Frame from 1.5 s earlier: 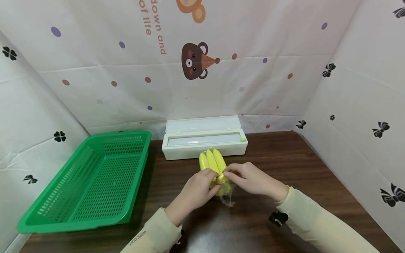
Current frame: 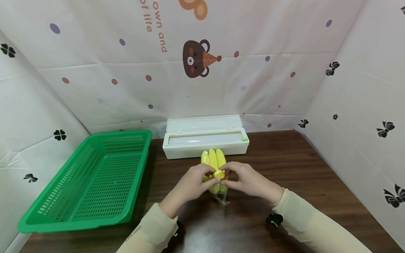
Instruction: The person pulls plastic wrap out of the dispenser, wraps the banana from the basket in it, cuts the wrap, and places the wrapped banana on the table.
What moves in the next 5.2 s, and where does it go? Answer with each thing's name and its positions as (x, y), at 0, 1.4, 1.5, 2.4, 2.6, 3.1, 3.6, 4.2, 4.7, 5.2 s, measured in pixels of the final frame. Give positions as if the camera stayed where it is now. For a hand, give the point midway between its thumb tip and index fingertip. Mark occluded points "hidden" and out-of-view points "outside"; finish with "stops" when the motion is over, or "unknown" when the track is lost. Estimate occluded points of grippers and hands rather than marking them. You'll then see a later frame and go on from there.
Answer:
left hand: (220, 179) (215, 185) (215, 185) (214, 191) (215, 193) (216, 191) (215, 190) (214, 189) (214, 177) (215, 179)

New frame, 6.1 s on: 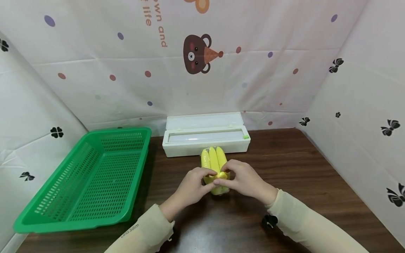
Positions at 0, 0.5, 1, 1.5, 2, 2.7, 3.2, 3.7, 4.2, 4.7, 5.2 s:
left hand: (219, 181) (216, 183) (211, 180) (208, 182) (213, 186) (222, 186) (222, 183) (219, 185) (209, 190) (207, 187) (207, 186)
right hand: (218, 181) (222, 185) (228, 179) (233, 168) (232, 153) (220, 142) (213, 140) (211, 139) (210, 139) (212, 139) (216, 152)

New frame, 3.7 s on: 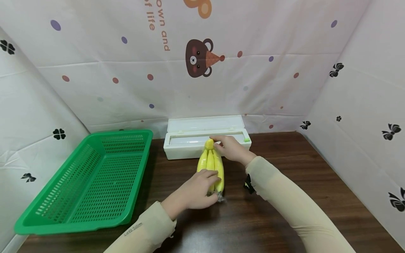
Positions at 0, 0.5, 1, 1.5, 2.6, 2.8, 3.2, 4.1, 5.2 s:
left hand: (220, 188) (210, 193) (208, 190) (208, 189) (209, 186) stops
right hand: (212, 142) (211, 142) (213, 142) (217, 155) (221, 189) (222, 192) (218, 191) (218, 193) (214, 189)

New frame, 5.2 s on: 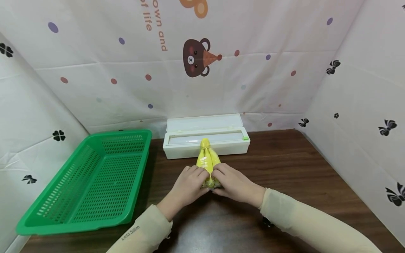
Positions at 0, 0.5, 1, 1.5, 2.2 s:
left hand: (210, 185) (212, 185) (212, 188) (213, 190) (213, 194)
right hand: (214, 187) (216, 185) (217, 193) (217, 195) (216, 197)

